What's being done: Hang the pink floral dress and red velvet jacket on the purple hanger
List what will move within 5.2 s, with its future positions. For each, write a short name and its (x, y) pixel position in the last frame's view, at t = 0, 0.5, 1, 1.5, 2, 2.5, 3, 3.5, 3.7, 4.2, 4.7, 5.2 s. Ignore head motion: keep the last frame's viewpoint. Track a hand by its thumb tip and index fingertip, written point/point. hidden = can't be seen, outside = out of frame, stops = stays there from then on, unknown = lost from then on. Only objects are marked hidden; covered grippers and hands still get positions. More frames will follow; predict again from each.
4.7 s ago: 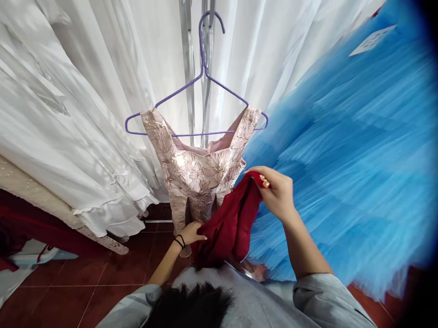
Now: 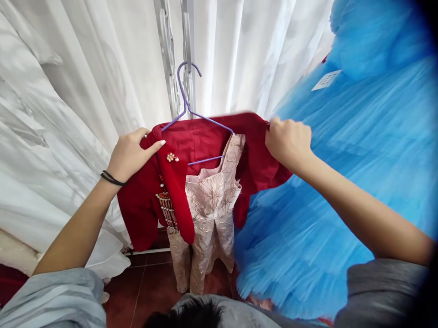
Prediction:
red velvet jacket: (192, 159) (183, 179) (186, 175) (189, 183) (190, 178) (191, 177) (188, 176) (190, 178) (191, 177) (187, 177) (189, 185) (189, 179)
left hand: (163, 142)/(154, 141) (163, 143)/(153, 144) (175, 159)/(181, 149) (202, 157)/(200, 151) (191, 144)/(194, 145) (190, 168)/(191, 165) (187, 154)/(186, 158) (183, 175)/(187, 156) (181, 176)/(185, 157) (105, 167)/(97, 154) (113, 184)/(114, 183) (189, 154)/(194, 159)
right hand: (280, 126)/(279, 125) (196, 170)/(196, 174) (212, 175)/(210, 161) (228, 168)/(227, 173) (170, 193)/(177, 175) (235, 210)/(231, 212) (226, 216)/(226, 219) (202, 228)/(205, 230) (202, 218)/(200, 224) (206, 183)/(206, 177) (179, 149)/(177, 147) (205, 179)/(209, 168)

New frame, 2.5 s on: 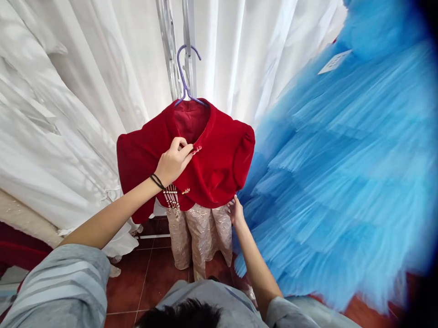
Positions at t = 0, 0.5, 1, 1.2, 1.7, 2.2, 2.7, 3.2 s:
left hand: (190, 152)/(191, 150) (187, 139)/(186, 144) (184, 160)/(187, 141) (181, 160)/(185, 142) (112, 151)/(104, 138) (120, 167)/(120, 167) (189, 139)/(194, 145) (178, 159)/(160, 138)
right hand: (234, 196)/(231, 198) (226, 202)/(226, 204) (203, 212)/(206, 214) (203, 202)/(201, 208) (205, 166)/(205, 161) (180, 135)/(178, 133) (205, 164)/(208, 153) (186, 175)/(196, 151)

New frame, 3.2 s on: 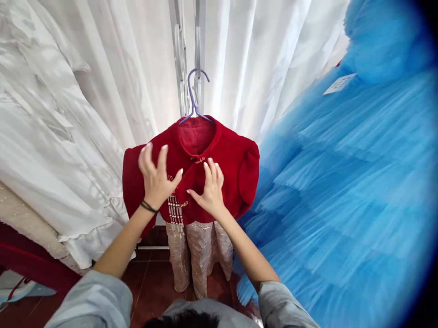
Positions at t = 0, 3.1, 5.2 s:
left hand: (182, 171)/(167, 150) (135, 149)/(131, 134) unknown
right hand: (190, 187)/(201, 164) (239, 160)/(245, 147) unknown

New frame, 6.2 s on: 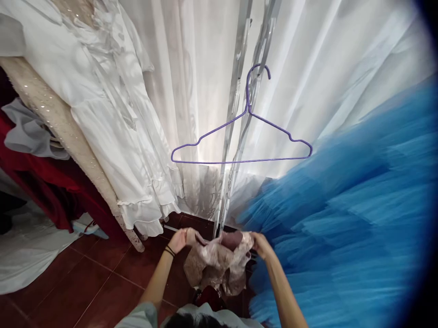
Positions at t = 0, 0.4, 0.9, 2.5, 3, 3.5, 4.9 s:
red velvet jacket: (209, 297) (209, 297) (209, 297) (209, 297) (209, 297) (216, 262) (228, 223)
pink floral dress: (218, 260) (211, 230) (224, 216) (227, 207) stops
right hand: (249, 235)/(250, 239) (255, 202)/(258, 197) (292, 196)/(295, 191) (292, 210)/(289, 212) unknown

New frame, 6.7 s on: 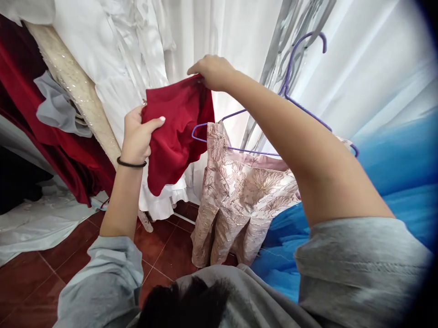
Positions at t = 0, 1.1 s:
red velvet jacket: (174, 128) (217, 160)
left hand: (172, 114)/(161, 108) (196, 174)/(182, 187)

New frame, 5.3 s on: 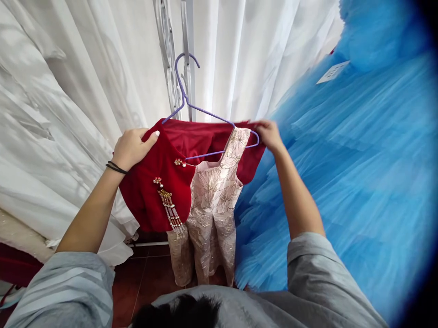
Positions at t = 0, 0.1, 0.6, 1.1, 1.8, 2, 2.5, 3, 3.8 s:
red velvet jacket: (178, 169) (179, 165) (185, 163) (185, 170) (187, 171) (185, 173) (187, 171) (189, 172) (182, 170)
left hand: (157, 134)/(149, 145) (155, 134)/(149, 142) (160, 141)/(152, 140) (175, 165)/(184, 149) (191, 131)/(185, 129) (192, 129)/(185, 129) (185, 153)/(193, 143) (187, 160)/(181, 160) (187, 134)/(183, 137)
right hand: (251, 128)/(246, 129) (256, 113)/(252, 115) (253, 134)/(268, 141) (216, 180)/(209, 171) (228, 178)/(231, 181) (196, 174)/(196, 171) (209, 210)/(208, 219) (226, 209)/(229, 217) (164, 161)/(175, 176)

